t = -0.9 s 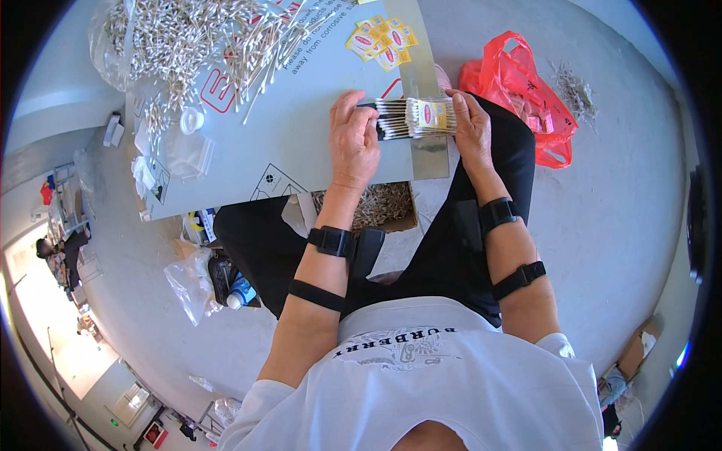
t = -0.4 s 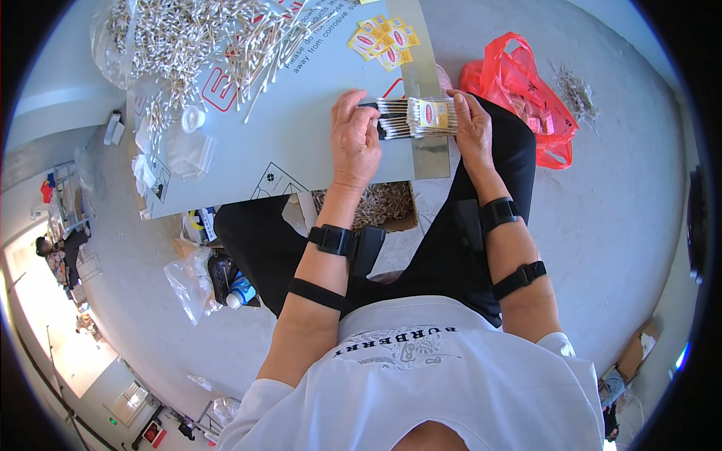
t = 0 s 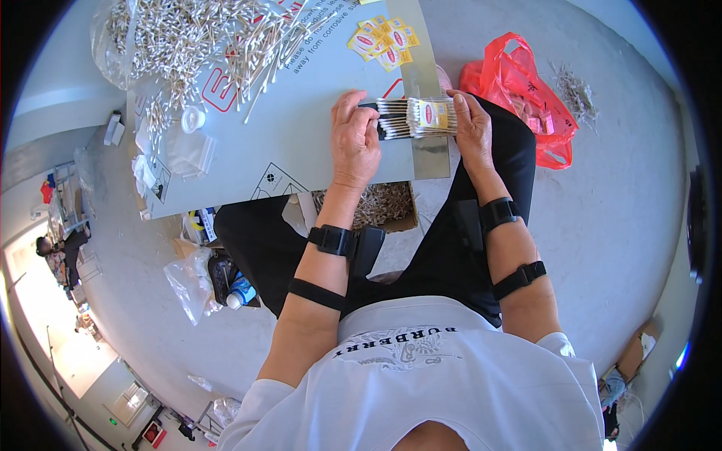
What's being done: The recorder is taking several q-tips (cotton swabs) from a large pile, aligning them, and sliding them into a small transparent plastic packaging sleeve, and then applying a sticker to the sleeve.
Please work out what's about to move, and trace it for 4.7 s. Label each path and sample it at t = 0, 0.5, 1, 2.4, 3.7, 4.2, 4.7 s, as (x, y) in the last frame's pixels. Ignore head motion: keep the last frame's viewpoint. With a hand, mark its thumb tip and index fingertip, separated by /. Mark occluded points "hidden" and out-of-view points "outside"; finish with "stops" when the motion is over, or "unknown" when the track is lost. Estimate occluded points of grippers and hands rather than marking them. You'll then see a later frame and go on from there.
single cotton swab: (254, 106) (254, 106) (254, 106) (254, 106) (254, 106) (253, 106) (378, 151)

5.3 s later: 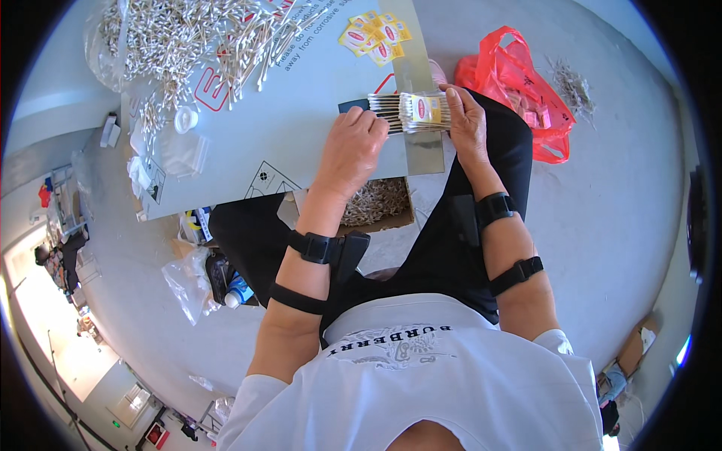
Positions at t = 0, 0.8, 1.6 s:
bundle of cotton swabs: (396, 112) (400, 112) (429, 110)
left hand: (382, 137)/(378, 136) (381, 97)/(368, 72) (406, 98)/(399, 73)

